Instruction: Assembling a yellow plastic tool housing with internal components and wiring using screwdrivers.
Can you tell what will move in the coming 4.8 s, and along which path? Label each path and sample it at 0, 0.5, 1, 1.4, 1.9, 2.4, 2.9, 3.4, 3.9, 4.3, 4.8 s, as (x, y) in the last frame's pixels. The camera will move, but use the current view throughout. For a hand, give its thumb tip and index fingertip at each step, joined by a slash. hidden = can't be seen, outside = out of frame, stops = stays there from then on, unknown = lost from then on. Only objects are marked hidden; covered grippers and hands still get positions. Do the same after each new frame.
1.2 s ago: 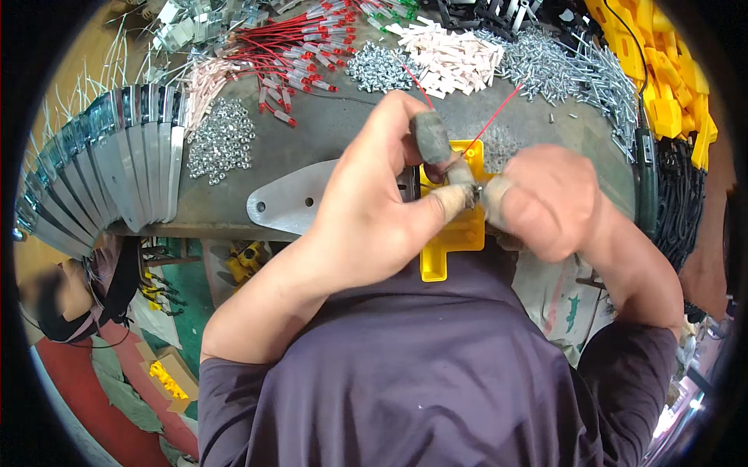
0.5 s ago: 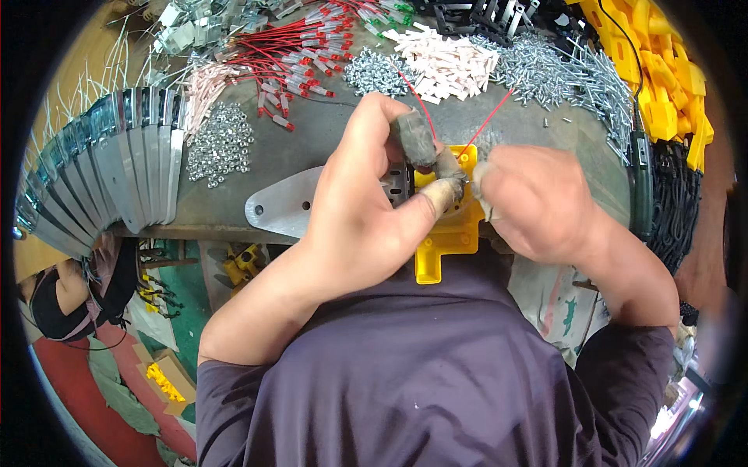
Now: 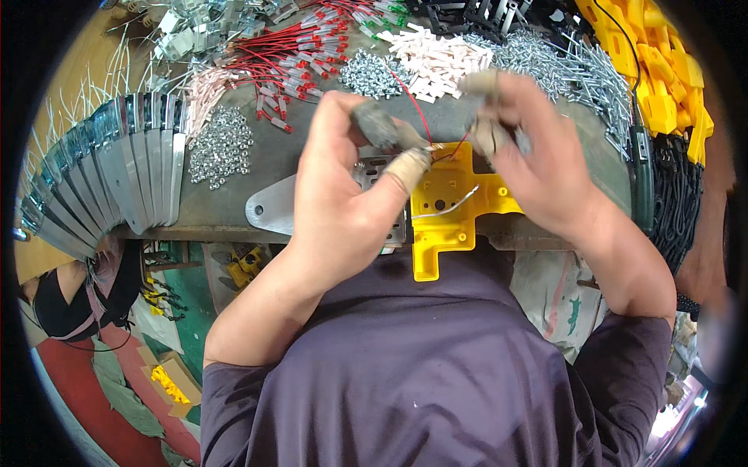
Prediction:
red wire: (416, 105) (435, 110) (464, 123) (462, 126) (470, 117) (467, 125) (465, 123) (468, 121) stops
left hand: (422, 158)/(387, 124) (432, 210)/(437, 198) (416, 182)/(373, 131) (418, 182)/(366, 122) (409, 188)/(393, 142) (429, 209)/(461, 200) (431, 202)/(441, 177) (429, 198)/(413, 143) (431, 201)/(408, 148) (414, 189)/(400, 146) (422, 194)/(424, 168)
right hand: (472, 142)/(467, 101) (444, 128)/(440, 80) (461, 186)/(467, 125) (450, 200)/(454, 113) (480, 196)/(471, 143) (496, 216)/(487, 194) (477, 205)/(483, 194) (485, 209)/(472, 196) (481, 190)/(473, 153) (485, 195)/(471, 153) (470, 200)/(453, 176)

